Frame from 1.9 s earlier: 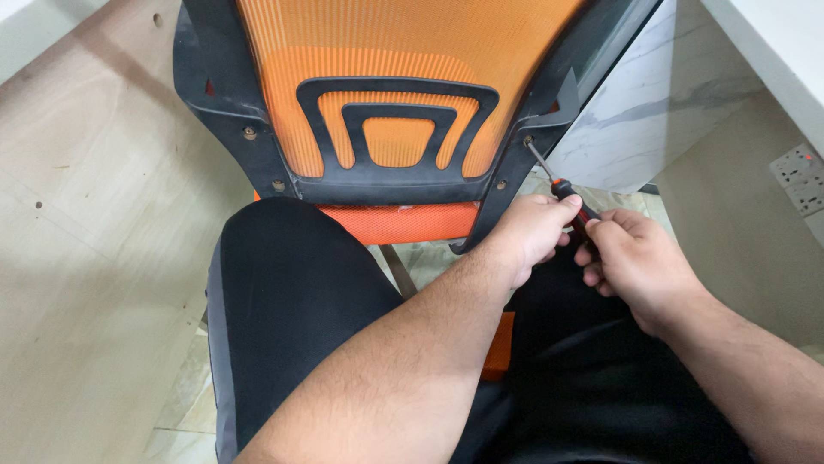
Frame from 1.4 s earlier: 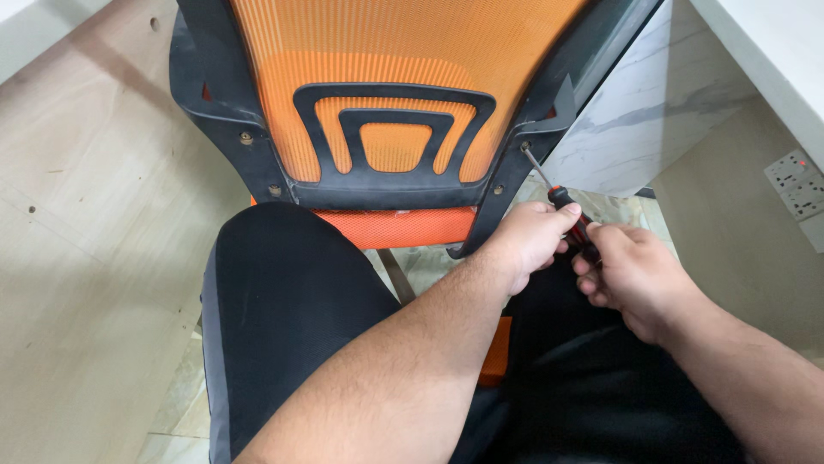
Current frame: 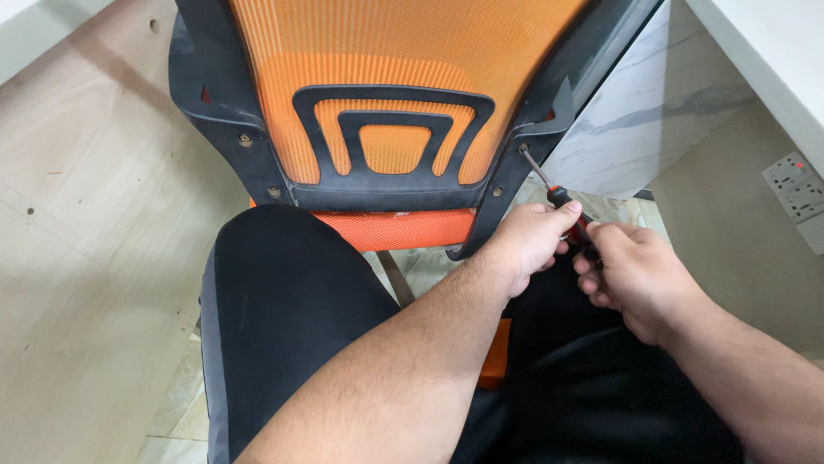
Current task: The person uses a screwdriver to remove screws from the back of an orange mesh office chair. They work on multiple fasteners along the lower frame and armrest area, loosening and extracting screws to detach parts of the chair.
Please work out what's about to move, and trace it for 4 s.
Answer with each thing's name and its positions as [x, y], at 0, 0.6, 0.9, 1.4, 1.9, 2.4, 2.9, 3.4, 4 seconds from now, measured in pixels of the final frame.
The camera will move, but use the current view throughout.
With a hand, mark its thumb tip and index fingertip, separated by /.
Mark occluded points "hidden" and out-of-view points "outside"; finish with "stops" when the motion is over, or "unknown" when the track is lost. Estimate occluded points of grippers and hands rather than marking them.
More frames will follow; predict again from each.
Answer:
left hand: [578, 204]/[578, 229] [579, 202]/[572, 228] [575, 199]/[574, 229] [580, 206]/[579, 229] [580, 207]/[578, 230] [579, 209]/[579, 230] [574, 201]/[577, 227] [578, 201]/[577, 226] [573, 197]/[558, 224]
right hand: [589, 228]/[577, 246] [575, 251]/[594, 239] [583, 227]/[564, 247] [591, 226]/[575, 247] [579, 232]/[565, 251] [598, 223]/[583, 242] [592, 222]/[570, 239] [586, 220]/[560, 239] [570, 243]/[585, 223]

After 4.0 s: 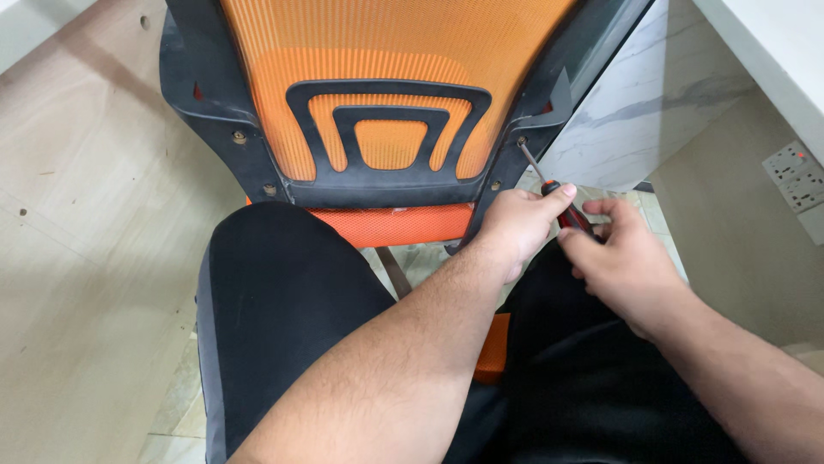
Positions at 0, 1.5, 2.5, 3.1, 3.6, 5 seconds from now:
left hand: [572, 189]/[557, 217] [559, 193]/[565, 208] [563, 197]/[574, 205] [572, 191]/[563, 208] stops
right hand: [569, 236]/[584, 216] [567, 234]/[565, 232] [576, 232]/[594, 211] [564, 231]/[583, 222] [562, 233]/[577, 224] [575, 233]/[594, 214]

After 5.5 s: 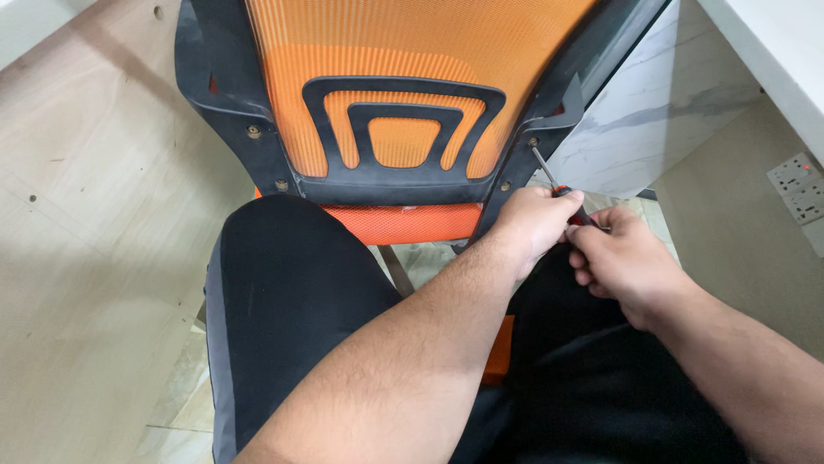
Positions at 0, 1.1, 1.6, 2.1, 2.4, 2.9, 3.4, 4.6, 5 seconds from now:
left hand: [579, 194]/[581, 216] [577, 216]/[577, 224] [585, 197]/[581, 211] [583, 196]/[577, 216] [575, 197]/[578, 217] [576, 202]/[578, 212] [578, 199]/[580, 221] [589, 201]/[579, 211] [584, 203]/[580, 214]
right hand: [575, 230]/[578, 237] [568, 238]/[592, 233] [598, 214]/[576, 230] [595, 217]/[580, 236] [593, 217]/[576, 236] [602, 217]/[587, 228] [591, 233]/[597, 237] [601, 219]/[581, 239] [593, 218]/[570, 237]

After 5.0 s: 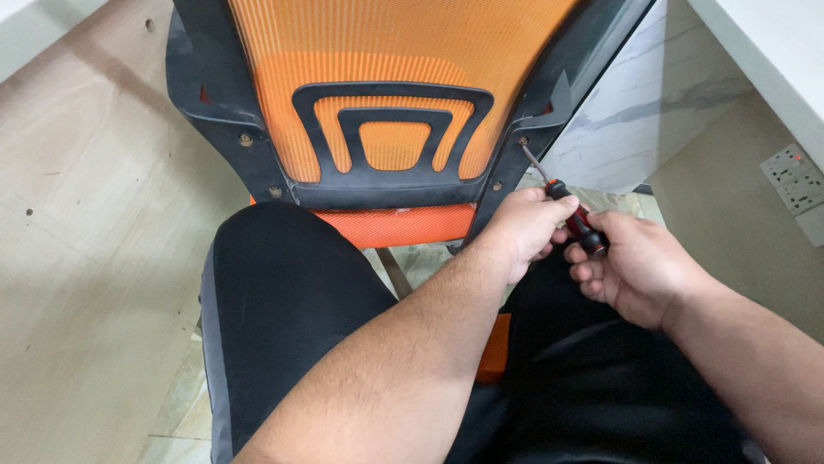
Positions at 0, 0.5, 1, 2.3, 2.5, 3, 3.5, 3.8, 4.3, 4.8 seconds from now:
left hand: [576, 200]/[574, 211] [576, 202]/[572, 212] [575, 203]/[574, 211] [578, 202]/[558, 205] [573, 205]/[580, 215] [570, 200]/[570, 212] [575, 198]/[574, 204] [577, 196]/[558, 200] [573, 195]/[557, 201] [569, 192]/[569, 204]
right hand: [585, 215]/[563, 235] [588, 214]/[567, 231] [590, 220]/[569, 237] [571, 239]/[592, 224] [587, 221]/[564, 235] [585, 219]/[560, 232] [586, 213]/[563, 232] [577, 235]/[581, 237] [574, 220]/[573, 233] [579, 216]/[571, 226]

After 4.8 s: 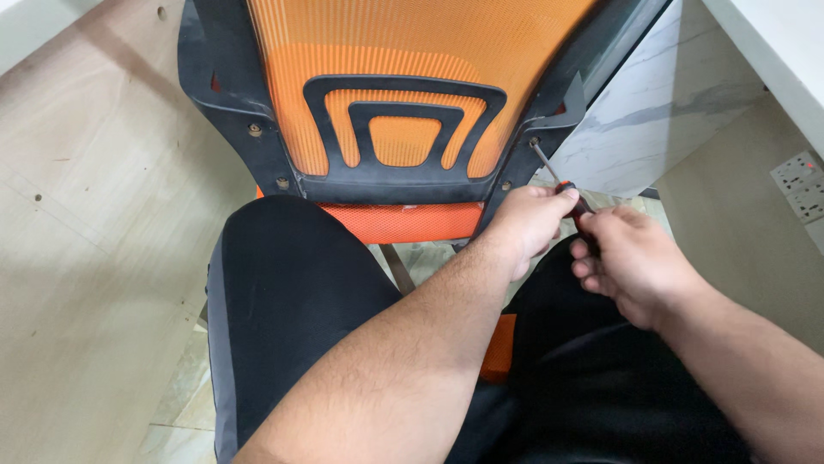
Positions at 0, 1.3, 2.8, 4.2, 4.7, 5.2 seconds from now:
red and black screwdriver: [569, 195] [565, 197] [565, 195] [561, 213] [558, 198] [496, 179]
left hand: [578, 194]/[577, 205] [589, 198]/[578, 221] [581, 187]/[572, 218] [573, 216]/[576, 232] [456, 166]/[432, 168] [373, 170]/[356, 180]
right hand: [587, 218]/[578, 228] [574, 240]/[584, 233] [579, 222]/[574, 228] [580, 238]/[571, 248] [583, 226]/[572, 236] [525, 199]/[518, 212]

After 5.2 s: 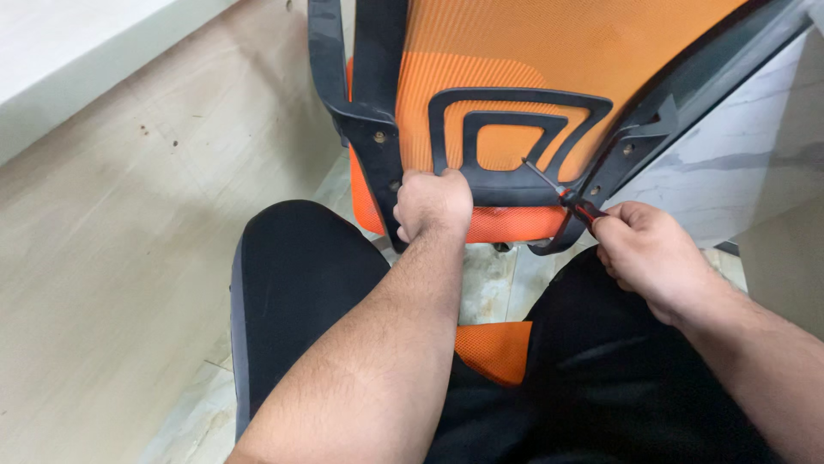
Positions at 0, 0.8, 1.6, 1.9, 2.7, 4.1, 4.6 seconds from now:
red and black screwdriver: [572, 201] [564, 200] [536, 216] stops
left hand: [450, 171]/[430, 178] [432, 184]/[379, 184] [474, 196]/[430, 198] [474, 197]/[429, 199] [474, 195]/[428, 198] [519, 191]/[527, 208] [523, 194]/[525, 207]
right hand: [599, 226]/[588, 237] [575, 217]/[572, 234] [577, 242]/[563, 247] [571, 241]/[561, 247] [563, 243]/[558, 243] [557, 241]/[542, 254] [566, 240]/[550, 252]

